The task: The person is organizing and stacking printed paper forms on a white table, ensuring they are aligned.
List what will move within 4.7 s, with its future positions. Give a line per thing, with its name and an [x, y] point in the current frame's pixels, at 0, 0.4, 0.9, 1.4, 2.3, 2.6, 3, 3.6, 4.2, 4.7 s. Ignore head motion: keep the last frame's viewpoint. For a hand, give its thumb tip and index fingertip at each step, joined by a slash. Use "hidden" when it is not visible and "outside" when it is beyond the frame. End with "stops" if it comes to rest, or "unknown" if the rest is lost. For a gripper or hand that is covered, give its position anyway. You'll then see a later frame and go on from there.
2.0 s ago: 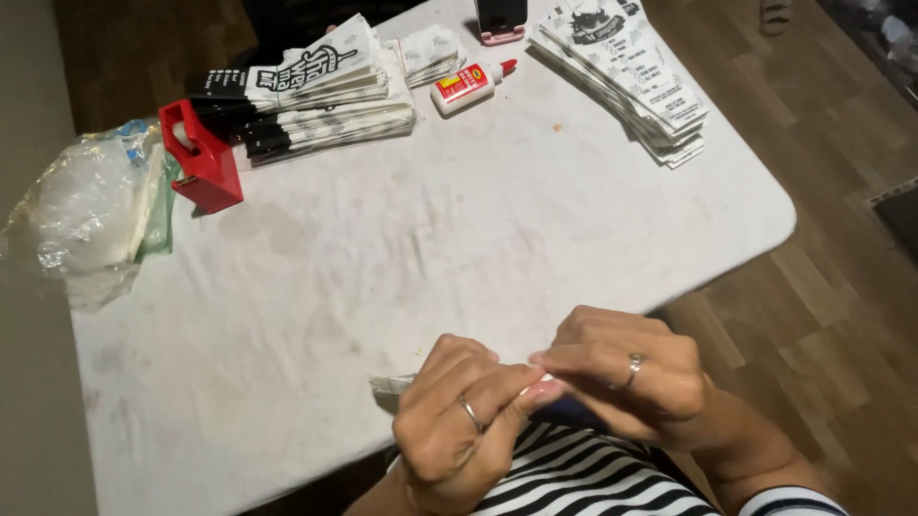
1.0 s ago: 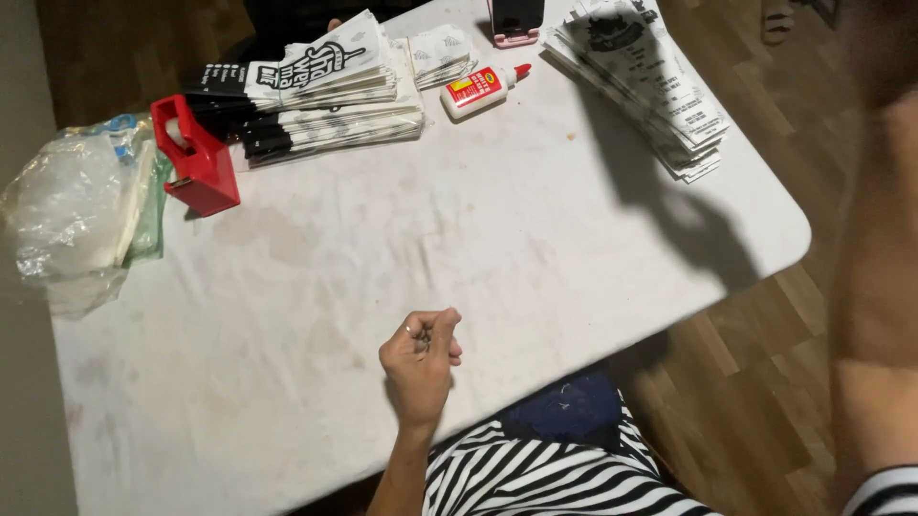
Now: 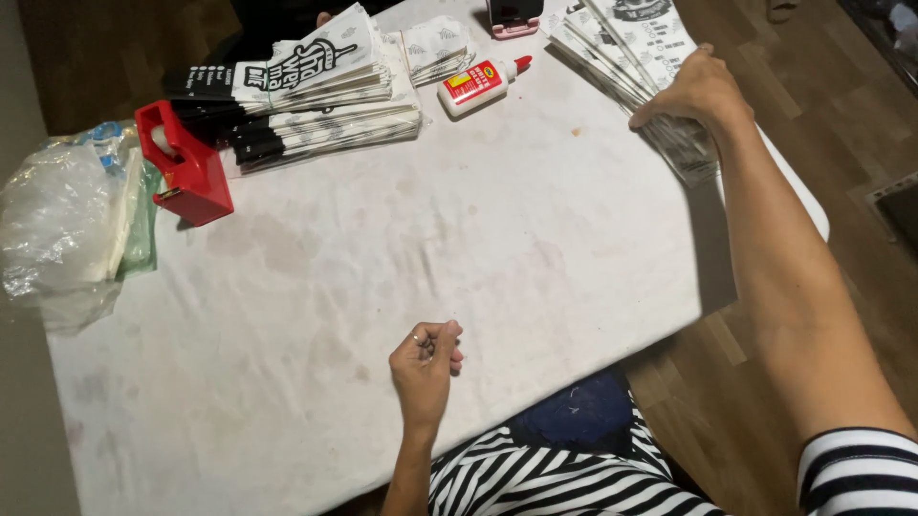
stack of white printed paper bags: [641, 75] [637, 76] [650, 104] [538, 347] [487, 261] [494, 270] [481, 277] [486, 272] [493, 269] [496, 273]
left hand: [452, 325]/[458, 341] [462, 324]/[467, 340] [465, 322]/[465, 327] [449, 340]/[389, 261] [450, 321]/[359, 266] [458, 332]/[404, 263] [453, 362]/[377, 271] [463, 343]/[386, 265] [458, 339]/[391, 265] [456, 331]/[395, 260]
right hand: [628, 123]/[715, 43] [627, 126]/[698, 65] [650, 151]/[708, 83] [594, 366]/[537, 323] [557, 283]/[595, 180] [559, 298]/[578, 175] [499, 381]/[488, 237] [484, 382]/[441, 250] [682, 243]/[618, 178] [596, 211]/[591, 198]

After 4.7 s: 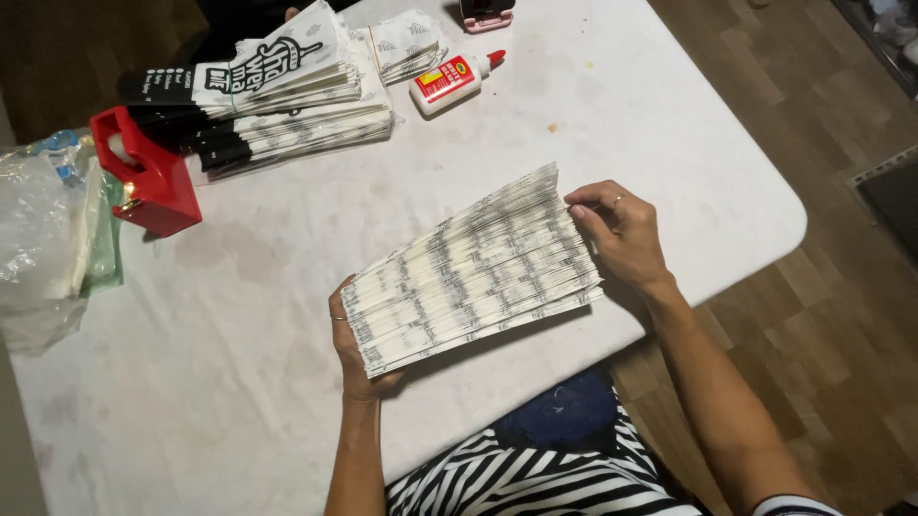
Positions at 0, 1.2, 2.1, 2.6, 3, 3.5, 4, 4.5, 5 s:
left hand: [432, 336]/[369, 264] [430, 350]/[372, 274] [422, 370]/[371, 287] [424, 364]/[370, 284] [426, 365]/[370, 286] [428, 355]/[369, 287] [420, 367]/[370, 286] [425, 353]/[369, 285] [426, 353]/[371, 285]
right hand: [573, 208]/[567, 195] [662, 248]/[602, 190] [604, 297]/[595, 294] [606, 277]/[604, 274] [606, 281]/[603, 279] [604, 283]/[600, 281] [607, 277]/[606, 276] [629, 285]/[620, 235] [539, 329]/[556, 232]

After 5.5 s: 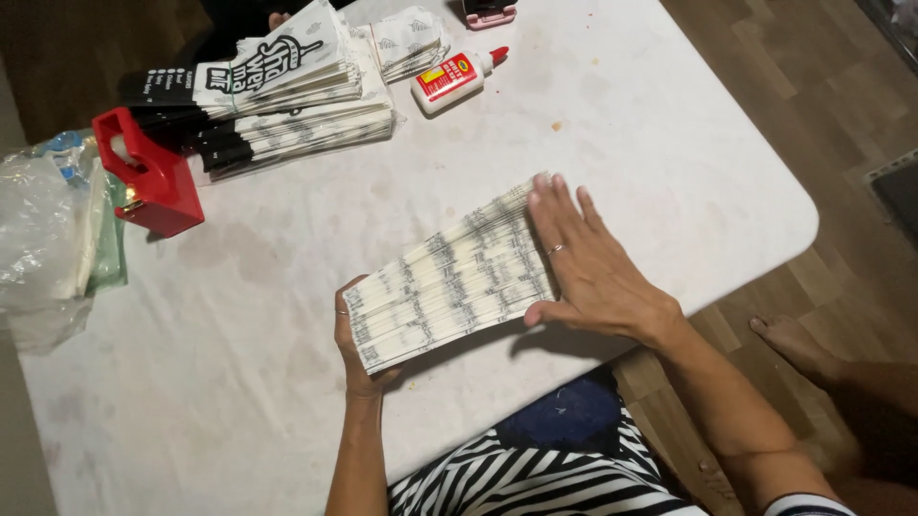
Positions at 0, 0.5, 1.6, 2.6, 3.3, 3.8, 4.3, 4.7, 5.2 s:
stack of white printed paper bags: [462, 277] [476, 270] [469, 242] [482, 210] [497, 235] [477, 209] [487, 202] [479, 184] [499, 268]
left hand: [426, 352]/[377, 280] [418, 359]/[384, 287] [388, 319]/[377, 271] [492, 280]/[456, 239] [478, 265]/[444, 249] [483, 268]/[445, 239] [495, 263]/[439, 216] [491, 251]/[445, 207] [486, 278]/[468, 244]
right hand: [519, 332]/[524, 196] [623, 206]/[583, 145] [474, 428]/[476, 353] [484, 284]/[484, 278] [487, 288]/[489, 219] [493, 269]/[491, 226] [515, 258]/[514, 177] [512, 227]/[496, 201] [506, 268]/[511, 255]

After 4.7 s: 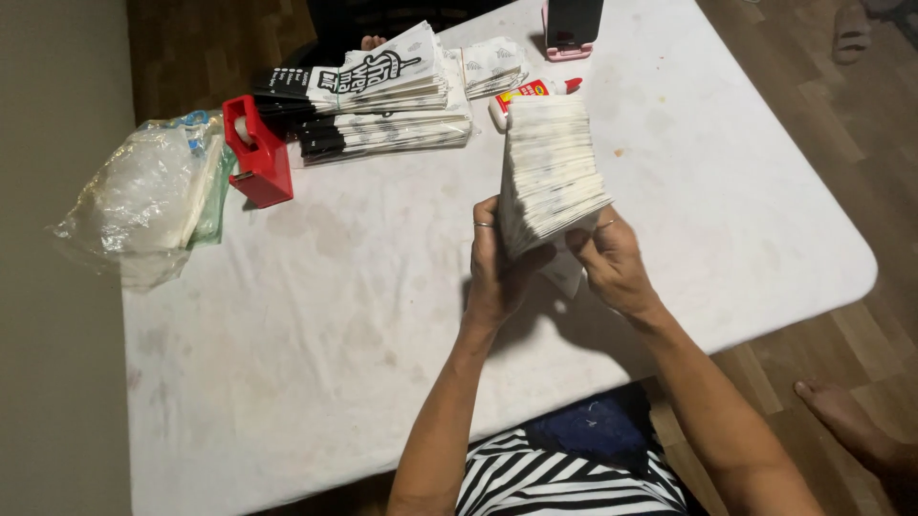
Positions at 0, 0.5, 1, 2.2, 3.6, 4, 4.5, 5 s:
stack of white printed paper bags: [551, 189] [562, 264] [553, 283] [538, 281] [539, 282] [514, 282] [556, 258] [564, 233]
left hand: [555, 250]/[518, 206] [549, 271]/[537, 239] [549, 290]/[541, 275] [540, 277]/[522, 268] [535, 281]/[519, 270] [498, 271]/[506, 266] [520, 259]/[542, 246] [539, 276]/[529, 253]
right hand: [575, 233]/[563, 208] [568, 265]/[574, 254] [569, 266]/[580, 241] [547, 300]/[554, 267] [550, 304]/[556, 263] [642, 263]/[637, 224] [581, 281]/[588, 225] [579, 294]/[565, 261]

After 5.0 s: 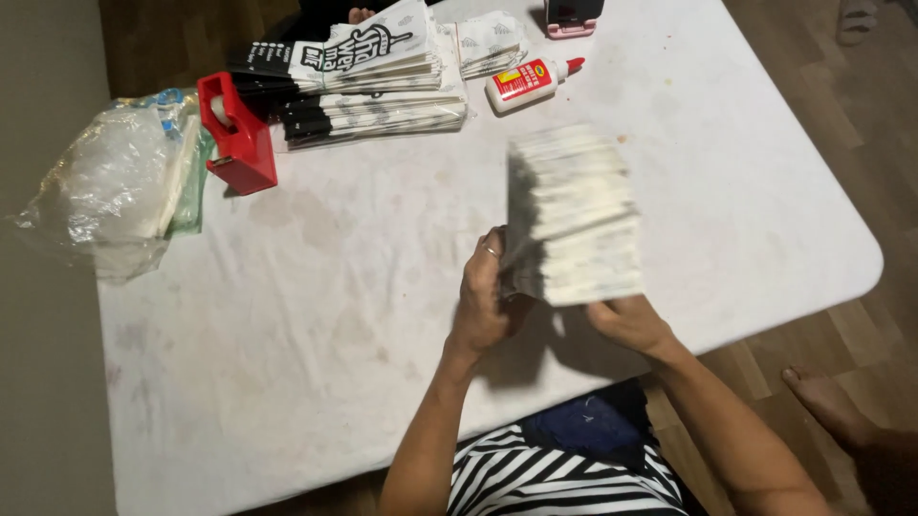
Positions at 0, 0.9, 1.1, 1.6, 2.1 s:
left hand: [541, 274]/[530, 249] [564, 274]/[516, 215] [573, 282]/[518, 226] [551, 288]/[515, 227] [559, 269]/[521, 231]
right hand: [579, 288]/[566, 254] [598, 318]/[660, 164] [582, 343]/[598, 188] [600, 344]/[647, 127] [548, 270]/[545, 267]

